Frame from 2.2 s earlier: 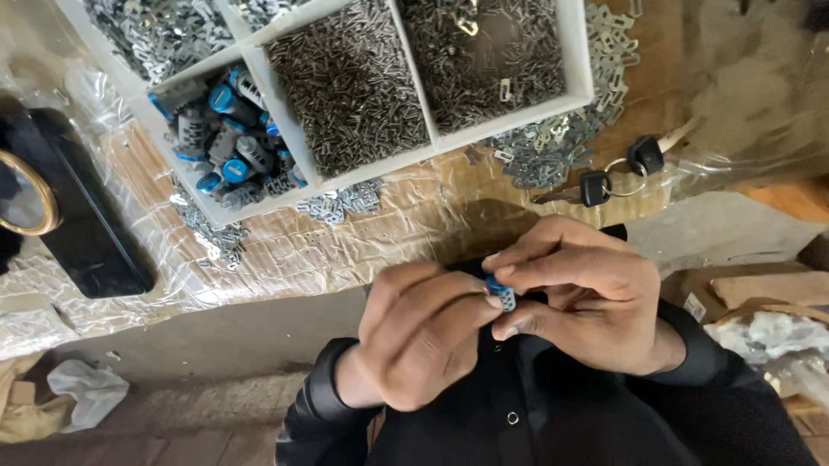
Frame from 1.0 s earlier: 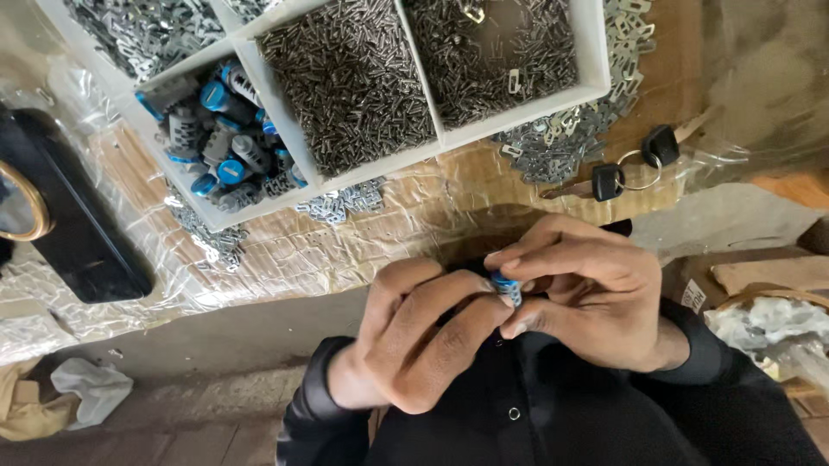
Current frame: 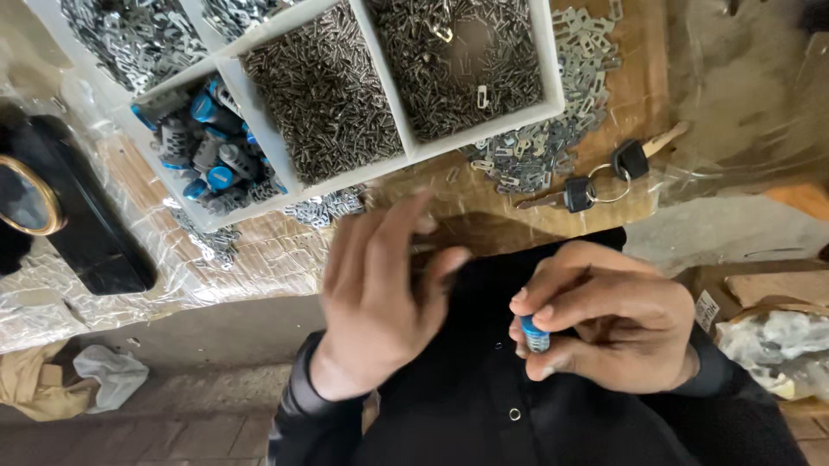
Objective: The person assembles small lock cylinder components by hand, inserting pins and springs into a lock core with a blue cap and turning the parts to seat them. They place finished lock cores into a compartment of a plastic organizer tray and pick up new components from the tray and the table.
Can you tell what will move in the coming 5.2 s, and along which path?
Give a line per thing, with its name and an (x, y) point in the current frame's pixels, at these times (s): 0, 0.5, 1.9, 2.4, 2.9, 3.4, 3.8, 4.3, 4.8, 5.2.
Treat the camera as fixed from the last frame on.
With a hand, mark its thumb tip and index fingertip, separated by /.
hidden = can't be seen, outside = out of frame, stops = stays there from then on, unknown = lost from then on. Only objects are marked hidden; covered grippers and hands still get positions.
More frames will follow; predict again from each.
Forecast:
grey lock core with blue cap: (535, 333) (492, 302) (457, 299) (406, 335) (398, 351) (456, 323) (441, 302) (508, 349) (513, 284) (335, 427)
pair of black-headed keys on a ring: (605, 180) (605, 180) (605, 180) (605, 180) (605, 180) (605, 180) (605, 180) (605, 180) (335, 343) outside
left hand: (472, 236)/(436, 189) (426, 296)/(417, 296) (440, 320)/(425, 318) (405, 354)/(393, 355) (400, 361)/(375, 320) (364, 282)/(302, 251) (424, 336)/(406, 336) (499, 387)/(488, 301) (370, 339)/(358, 313) outside
right hand: (539, 359)/(542, 315) (506, 323)/(501, 276) (469, 317)/(461, 276) (428, 367)/(412, 308) (421, 380)/(393, 337) (471, 355)/(449, 302) (453, 331)/(448, 279) (520, 385)/(497, 345) (524, 290)/(513, 267) (414, 403)/(374, 302)

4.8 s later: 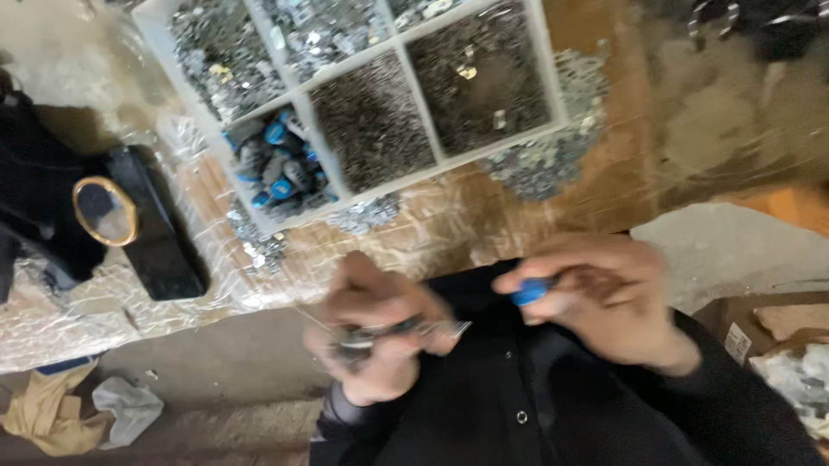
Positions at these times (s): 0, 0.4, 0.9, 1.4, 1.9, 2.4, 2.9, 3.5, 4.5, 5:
grey lock core with blue cap: (531, 291) (366, 424) hidden hidden hidden hidden hidden hidden hidden hidden
grey lock core with blue cap: hidden hidden hidden (386, 52) (425, 96) (441, 78) (429, 126) (429, 127) (427, 98) (432, 85)
pair of black-headed keys on a ring: (369, 339) (318, 465) hidden hidden hidden hidden hidden hidden hidden hidden
left hand: (403, 333)/(391, 311) outside (361, 212)/(360, 183) (380, 124)/(371, 102) (409, 141)/(388, 123) (407, 118)/(384, 110) (398, 143)/(375, 130) (403, 155)/(381, 152) (397, 126)/(382, 118) (411, 121)/(390, 106)
right hand: (542, 297)/(531, 276) (441, 401)/(403, 305) (331, 208)/(359, 187) (378, 60)/(356, 14) (445, 116)/(431, 63) (446, 110)/(434, 38) (445, 140)/(440, 99) (440, 146)/(433, 109) (435, 117)/(429, 60) (447, 105)/(429, 41)

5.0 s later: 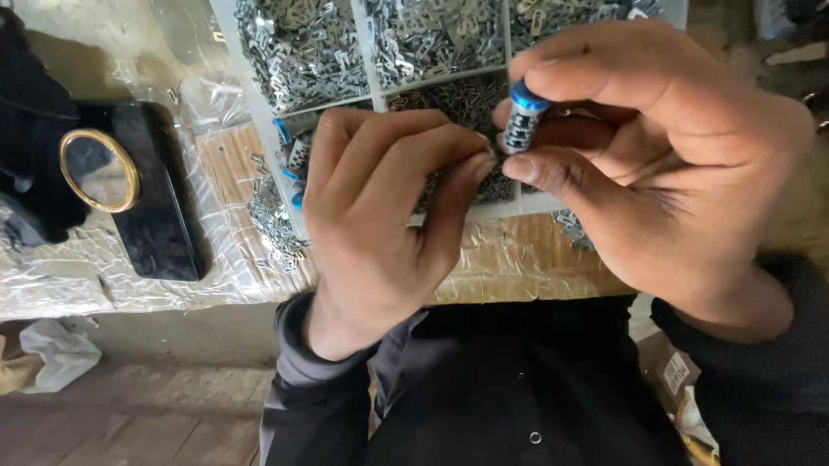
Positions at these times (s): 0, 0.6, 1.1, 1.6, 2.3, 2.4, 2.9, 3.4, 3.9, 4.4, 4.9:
grey lock core with blue cap: (522, 118) (502, 150) (499, 165) (498, 161) (520, 128) (518, 128) (514, 129) (512, 143) (534, 113) (522, 153) (611, 224)
left hand: (483, 147)/(470, 130) (489, 171)/(470, 150) (488, 173)/(465, 156) (490, 147)/(466, 135) (487, 130)/(465, 122) (490, 147)/(462, 119) (470, 142)/(456, 118) (486, 170)/(468, 166) (504, 137)/(480, 124) (485, 187)/(469, 165) (466, 205)/(451, 165)
right hand: (528, 139)/(537, 73) (512, 164)/(523, 124) (496, 194)/(501, 130) (493, 177)/(515, 124) (532, 153)/(543, 89) (521, 149)/(538, 83) (506, 148)/(530, 92) (521, 164)/(537, 120) (526, 137)/(557, 68) (522, 167)/(548, 127) (587, 241)/(635, 188)

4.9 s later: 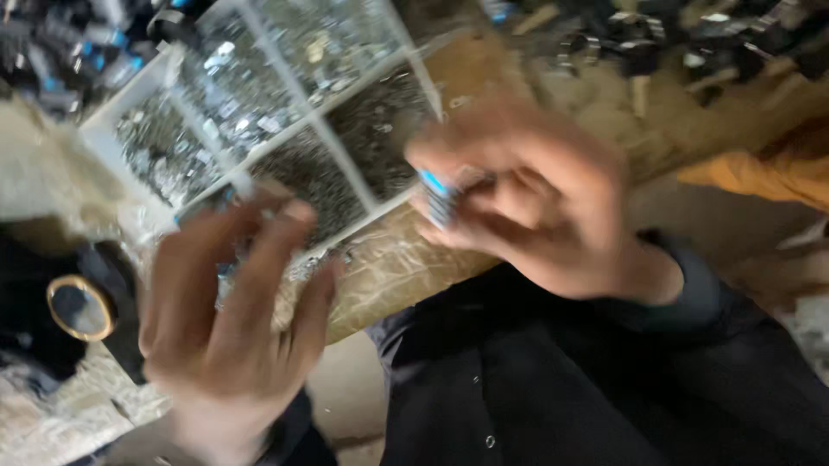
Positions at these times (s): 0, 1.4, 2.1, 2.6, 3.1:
grey lock core with blue cap: (439, 198) (607, 245) (639, 198) (568, 285) (484, 334)
pair of black-headed keys on a ring: hidden (503, 338) (517, 204) stops
left hand: (339, 226)/(300, 201) (491, 364)/(481, 342) (436, 298)/(428, 281) (440, 316)/(437, 280) (422, 327)/(397, 295)
right hand: (435, 218)/(433, 165) (601, 270)/(626, 229) (611, 228)/(656, 168) (565, 323)/(578, 253) (490, 356)/(485, 322)

